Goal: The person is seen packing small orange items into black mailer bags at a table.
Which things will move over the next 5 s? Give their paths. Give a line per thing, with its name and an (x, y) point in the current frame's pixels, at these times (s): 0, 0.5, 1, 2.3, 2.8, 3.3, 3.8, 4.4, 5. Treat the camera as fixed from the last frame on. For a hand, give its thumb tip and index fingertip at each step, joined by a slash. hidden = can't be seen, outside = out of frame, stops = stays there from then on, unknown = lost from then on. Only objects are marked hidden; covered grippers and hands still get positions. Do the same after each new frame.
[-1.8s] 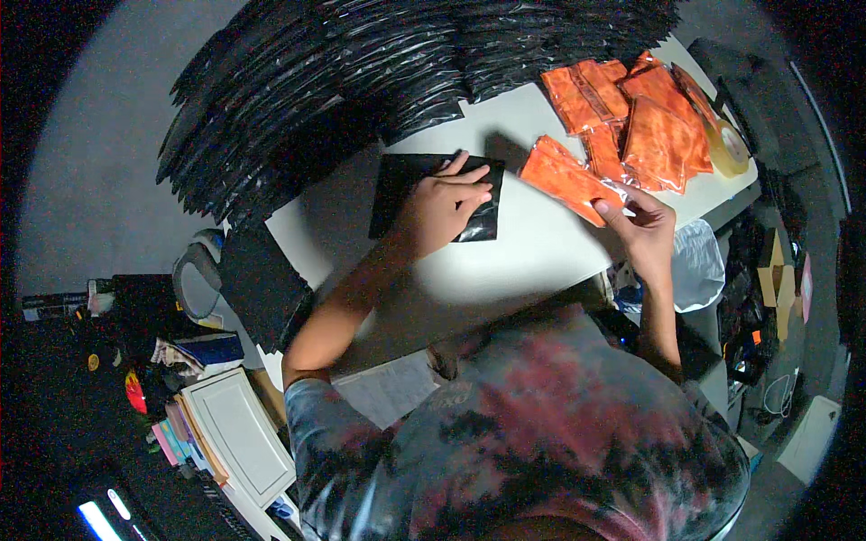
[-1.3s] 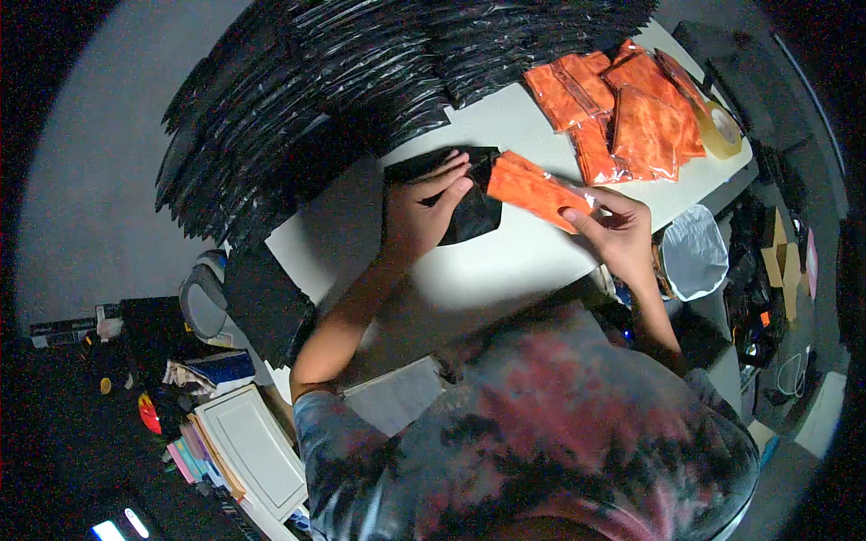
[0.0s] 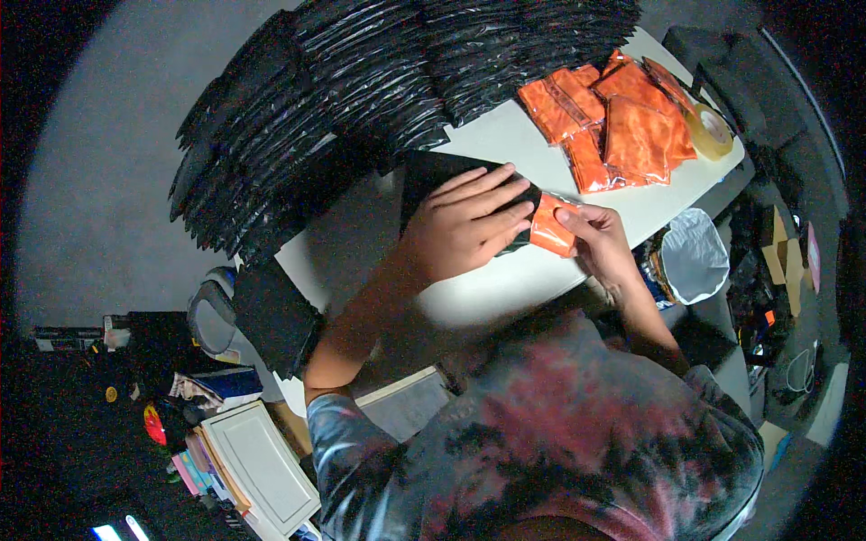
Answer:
black mailer bag: (467, 203) (487, 193) (513, 200) (523, 163) (524, 174) (512, 170) (515, 164) (519, 128) (507, 120)
orange item in clear wrapper: (544, 222) (554, 208) (584, 207) hidden (523, 144) (524, 133) hidden hidden hidden
left hand: (517, 226)/(525, 203) (537, 188)/(537, 178) (572, 194)/(571, 183) (543, 163)/(516, 113) (531, 167)/(499, 110) (520, 154)/(484, 105) (529, 160)/(486, 101) (515, 169)/(499, 134) (514, 156)/(505, 131)
right hand: (557, 210)/(551, 218) (564, 222)/(562, 201) (578, 210)/(584, 177) (545, 137)/(549, 127) (547, 165)/(550, 147) (536, 150)/(539, 119) (534, 138)/(527, 125) (543, 89)/(540, 77) (546, 144)/(542, 125)

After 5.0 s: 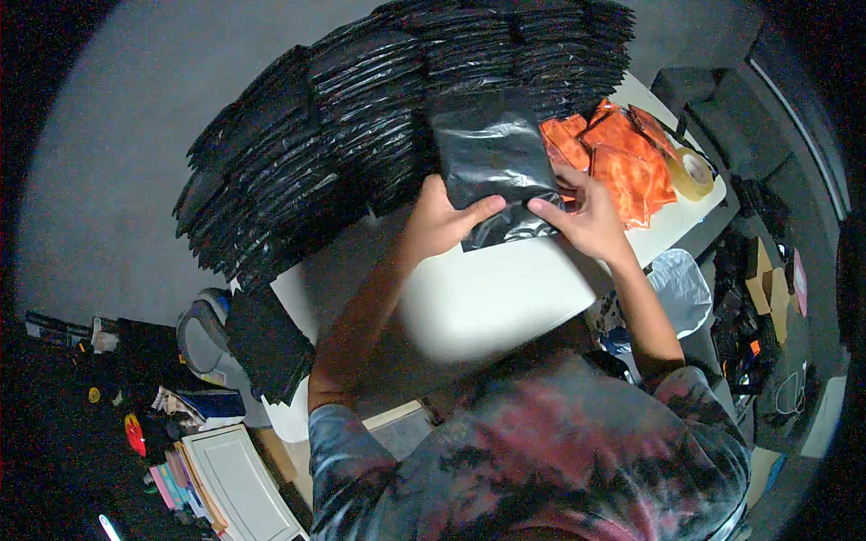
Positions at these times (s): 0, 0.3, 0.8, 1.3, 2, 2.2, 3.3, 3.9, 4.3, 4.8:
black mailer bag: (498, 170) (493, 179) (498, 182) (497, 208) (500, 187) (506, 183) (473, 235) (484, 234) (493, 227) (493, 227)
left hand: (503, 205)/(496, 181) (497, 185)/(486, 169) (473, 164)/(465, 153) (488, 174)/(485, 171) (426, 144)/(428, 141) (437, 153)/(436, 151) (532, 406)/(532, 367) (472, 230)/(473, 186) (475, 232)/(466, 195) (468, 227)/(443, 183)
right hand: (533, 194)/(531, 175) (529, 198)/(528, 177) (536, 212)/(531, 177) (517, 194)/(521, 170) (522, 148)/(521, 142) (527, 143)/(530, 138) (491, 211)/(498, 180) (481, 243)/(472, 200) (485, 248)/(475, 200) (471, 240)/(456, 193)

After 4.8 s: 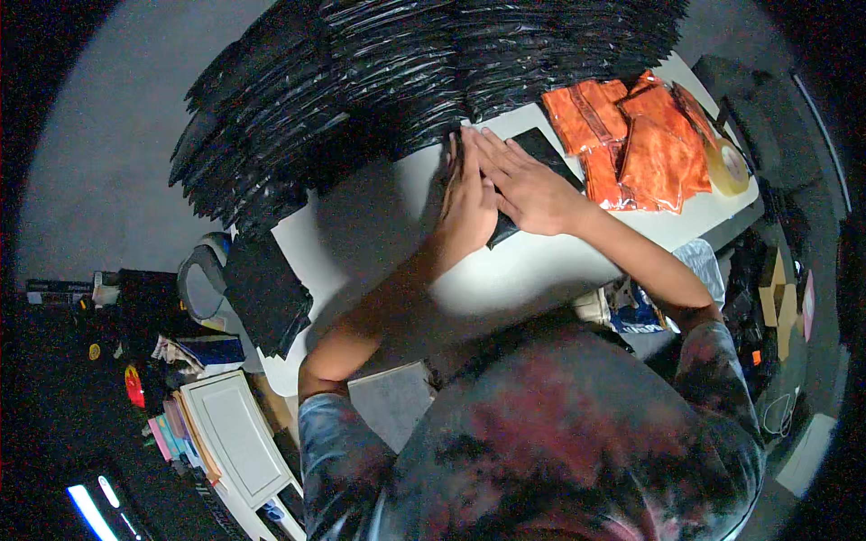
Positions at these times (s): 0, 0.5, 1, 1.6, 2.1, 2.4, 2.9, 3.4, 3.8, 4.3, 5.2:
black mailer bag: (511, 187) (511, 187) (510, 186) (531, 168) (482, 132) (478, 162) (489, 163) (497, 165) (492, 196) (491, 192) (481, 189)
left hand: (487, 183)/(463, 133) (524, 196)/(498, 144) (465, 141)/(466, 133) (525, 140)/(514, 134) (448, 131)/(420, 126) (436, 160)/(414, 157) (428, 158)/(424, 147) (445, 167)/(439, 156) (453, 245)/(458, 239) (481, 239)/(479, 204) (477, 220)/(462, 165)
right hand: (489, 197)/(477, 145) (488, 230)/(466, 184) (472, 228)/(461, 183) (568, 186)/(569, 204) (521, 120)/(535, 121) (515, 134)/(550, 145) (563, 142)/(542, 125) (561, 151)/(546, 137) (547, 225)/(544, 225) (540, 220)/(554, 221) (474, 220)/(472, 167)

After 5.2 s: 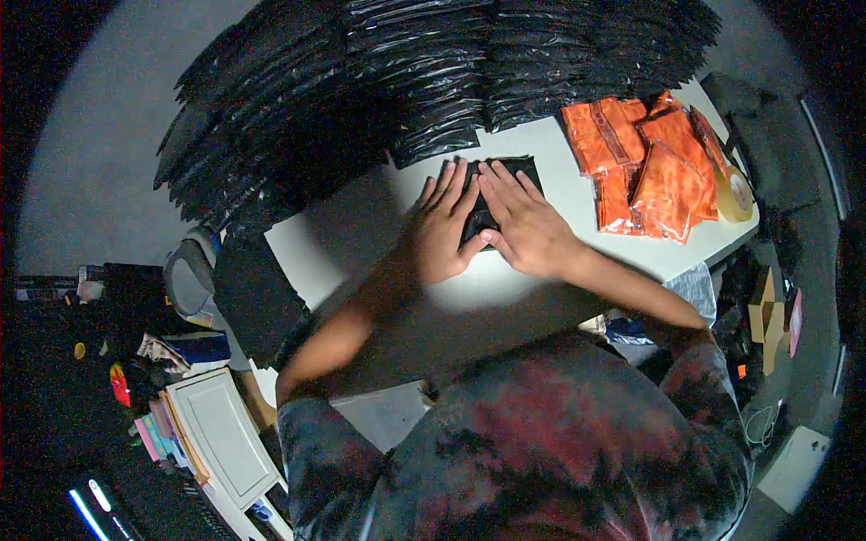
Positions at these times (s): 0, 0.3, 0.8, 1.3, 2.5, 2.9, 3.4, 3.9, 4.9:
black mailer bag: (492, 203) (491, 205) (490, 205) (491, 203) (475, 207) stops
piece of clear tape: hidden hidden hidden hidden hidden (404, 373) (392, 362) (489, 185) (505, 180)
left hand: (486, 235)/(475, 176) (484, 237)/(474, 180) (489, 236)/(478, 188) (479, 214)/(479, 182) (475, 366)/(478, 357) (393, 385)/(409, 375) (403, 370)/(406, 374) (490, 188)/(491, 184) (481, 193)/(487, 185)
right hand: (484, 235)/(485, 179) (485, 233)/(487, 177) (499, 220)/(491, 169) (507, 211)/(490, 174) (489, 220)/(461, 215) (490, 218)/(458, 214) (503, 211)/(476, 209) (524, 210)/(490, 210) (522, 180)/(521, 176)

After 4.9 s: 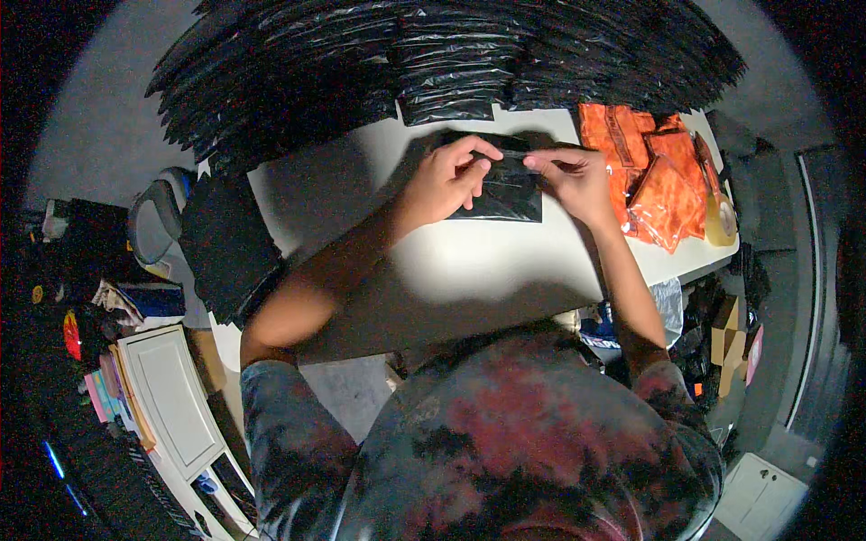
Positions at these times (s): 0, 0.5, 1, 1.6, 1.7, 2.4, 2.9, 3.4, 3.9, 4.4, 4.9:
black mailer bag: (495, 179) (495, 179) (495, 179) (495, 179) (495, 179) (495, 179) (488, 176) (527, 183) (524, 187) stops
piece of clear tape: (513, 158) (494, 175) (485, 171) (491, 182) (489, 182) (487, 182) (487, 182) hidden hidden hidden hidden
left hand: (488, 165)/(495, 160) (470, 172)/(486, 135) (463, 181)/(479, 139) (457, 188)/(484, 180) (457, 188)/(480, 186) (449, 181)/(464, 126) (459, 185)/(478, 132) (435, 129)/(450, 106) (544, 192)/(543, 147) (521, 184)/(505, 134) (491, 184)/(491, 139)
right hand: (529, 162)/(528, 158) (506, 172)/(502, 171) (500, 171)/(499, 171) (501, 176)/(498, 177) (500, 178)/(499, 175) (468, 227)/(479, 167) (497, 226)/(491, 199) (549, 143)/(535, 116) (480, 224)/(487, 168) (487, 210)/(510, 150) (489, 214)/(514, 149)

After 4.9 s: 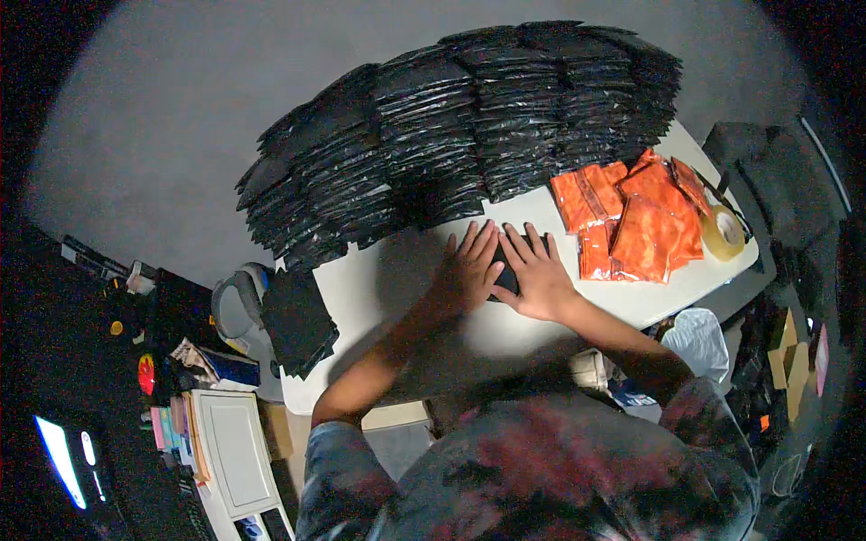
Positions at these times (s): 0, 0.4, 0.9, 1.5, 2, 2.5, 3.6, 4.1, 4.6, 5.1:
black mailer bag: (511, 265) (512, 274) (502, 334) (407, 56) (402, 63) hidden hidden hidden hidden hidden
orange item in clear wrapper: (586, 197) (586, 197) (586, 197) (586, 197) (586, 197) (586, 197) (511, 272) (510, 271) (535, 245) (550, 236)
black mailer bag: (298, 319) (298, 319) (298, 319) (298, 319) (298, 319) (298, 319) (298, 320) (291, 315) (457, 291) (419, 281)
left hand: (498, 266)/(492, 230) (510, 325)/(506, 284) (477, 367)/(493, 352) (412, 41)/(408, 30) (420, 53)/(422, 47) (447, 267)/(467, 261) (312, 325)/(293, 318) (280, 329)/(273, 327) (439, 311)/(444, 284) (427, 294)/(416, 261)
right hand: (493, 290)/(505, 233) (547, 301)/(544, 270) (571, 287)/(567, 273) (572, 286)/(570, 271) (567, 292)/(563, 275) (585, 268)/(584, 255) (503, 290)/(493, 245) (502, 298)/(491, 248) (528, 265)/(516, 223) (438, 289)/(411, 262)

